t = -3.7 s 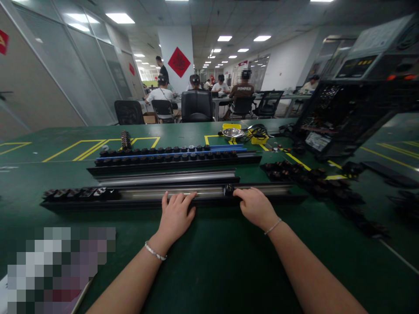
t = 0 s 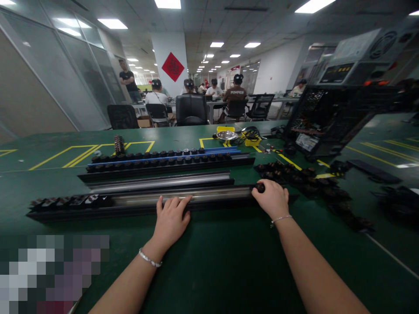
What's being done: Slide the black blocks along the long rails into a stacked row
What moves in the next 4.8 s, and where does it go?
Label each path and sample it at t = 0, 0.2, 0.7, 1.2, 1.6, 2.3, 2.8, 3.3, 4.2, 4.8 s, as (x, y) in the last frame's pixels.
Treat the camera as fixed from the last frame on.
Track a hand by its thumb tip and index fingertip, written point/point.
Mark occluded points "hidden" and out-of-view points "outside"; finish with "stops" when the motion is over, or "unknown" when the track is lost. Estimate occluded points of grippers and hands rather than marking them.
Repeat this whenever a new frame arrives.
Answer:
black socket block: (259, 188) (260, 188) (262, 188) (266, 187) (269, 187) (276, 187) (284, 186) (290, 186) (303, 186) (300, 189)
left hand: (186, 210)/(191, 197) (187, 211)/(191, 197) (187, 211)/(191, 197) (187, 211)/(191, 197) (187, 211)/(191, 197) (187, 211)/(191, 197) (186, 211)/(191, 197) (186, 211)/(191, 197) (186, 211)/(190, 198) (170, 200)/(172, 198)
right hand: (256, 189)/(257, 185) (257, 189)/(256, 185) (258, 188)/(258, 185) (262, 188)/(261, 185) (265, 188)/(264, 184) (271, 188)/(270, 182) (278, 187)/(277, 181) (284, 187)/(286, 181) (297, 188)/(300, 182) (293, 190)/(293, 184)

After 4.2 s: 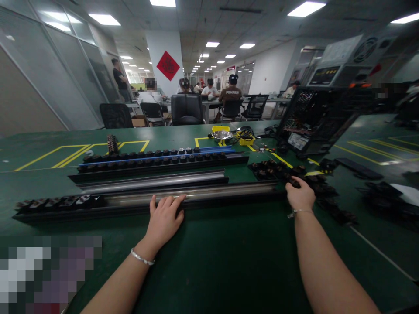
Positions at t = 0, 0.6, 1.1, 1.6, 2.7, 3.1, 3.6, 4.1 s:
black socket block: (97, 201) (97, 201) (97, 201) (95, 199) (108, 197) (106, 197) (108, 198) (111, 197)
left hand: (180, 209)/(184, 196) (165, 199)/(166, 197) (132, 197)/(118, 188) (115, 196)/(102, 193) (127, 197)/(120, 191) (128, 197)/(118, 192) (124, 199)/(121, 191) (125, 199)/(123, 191)
right hand: (288, 185)/(291, 180) (285, 187)/(285, 181) (294, 181)/(294, 178) (256, 181)/(251, 181) (254, 184)/(250, 180) stops

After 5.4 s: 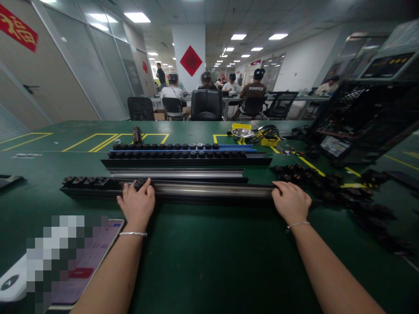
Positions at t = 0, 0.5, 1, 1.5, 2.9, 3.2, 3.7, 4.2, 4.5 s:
black socket block: (139, 183) (143, 183) (145, 183) (148, 183) (153, 184) (154, 183) (158, 182) stops
left hand: (148, 186)/(148, 179) (151, 187)/(151, 180) (153, 186)/(153, 179) (156, 186)/(155, 179) (162, 186)/(162, 180) (162, 186)/(161, 179) (166, 186)/(165, 180) stops

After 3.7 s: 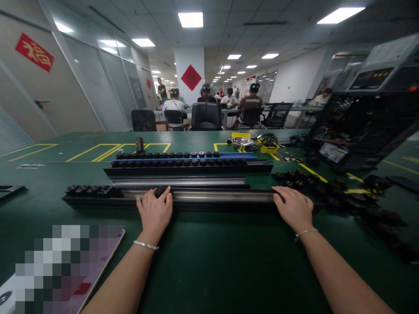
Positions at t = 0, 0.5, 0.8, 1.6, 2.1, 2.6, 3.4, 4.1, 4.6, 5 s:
black socket block: (160, 191) (161, 191) (161, 192) (167, 192) (172, 192) (173, 192) (176, 193) (180, 192) (182, 192) (184, 192)
left hand: (168, 195)/(167, 188) (168, 195)/(168, 188) (168, 195)/(168, 188) (175, 195)/(175, 188) (180, 197)/(180, 188) (182, 198)/(182, 189) (186, 199)/(185, 190) (187, 200)/(188, 192) (189, 201)/(190, 193) (191, 202)/(192, 193)

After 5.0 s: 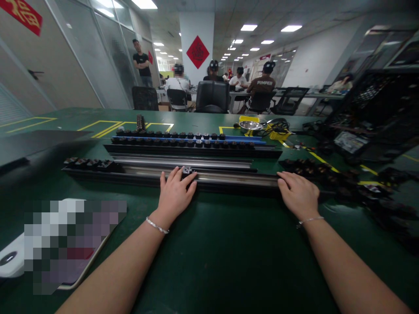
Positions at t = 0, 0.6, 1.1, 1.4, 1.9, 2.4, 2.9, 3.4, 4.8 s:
black socket block: (187, 172) (188, 172) (194, 173) (195, 172) (197, 173) (199, 174) (200, 174) (205, 174) (215, 174)
left hand: (194, 182)/(196, 174) (197, 185)/(197, 173) (202, 189)/(202, 173) (203, 190)/(203, 174) (202, 188)/(194, 165) (202, 187)/(195, 171) (201, 187)/(196, 174) (204, 189)/(202, 175) (205, 190)/(208, 174)
right hand: (281, 179)/(277, 175) (253, 196)/(251, 179) (244, 206)/(246, 182) (242, 202)/(243, 181) (243, 197)/(240, 181) (244, 198)/(240, 181) (244, 198)/(240, 181) (244, 198)/(240, 181) (229, 193)/(220, 180)

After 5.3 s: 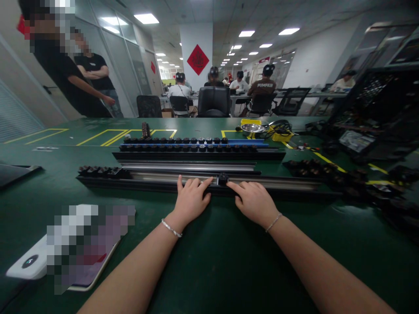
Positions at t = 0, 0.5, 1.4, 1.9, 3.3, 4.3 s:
black socket block: (223, 179) (228, 179) (236, 179) (243, 180) (259, 181) (266, 180)
right hand: (237, 195)/(228, 184) (243, 195)/(232, 184) (254, 194)/(242, 185) (260, 192)/(247, 185) (275, 188)/(265, 190) (262, 180)/(261, 176)

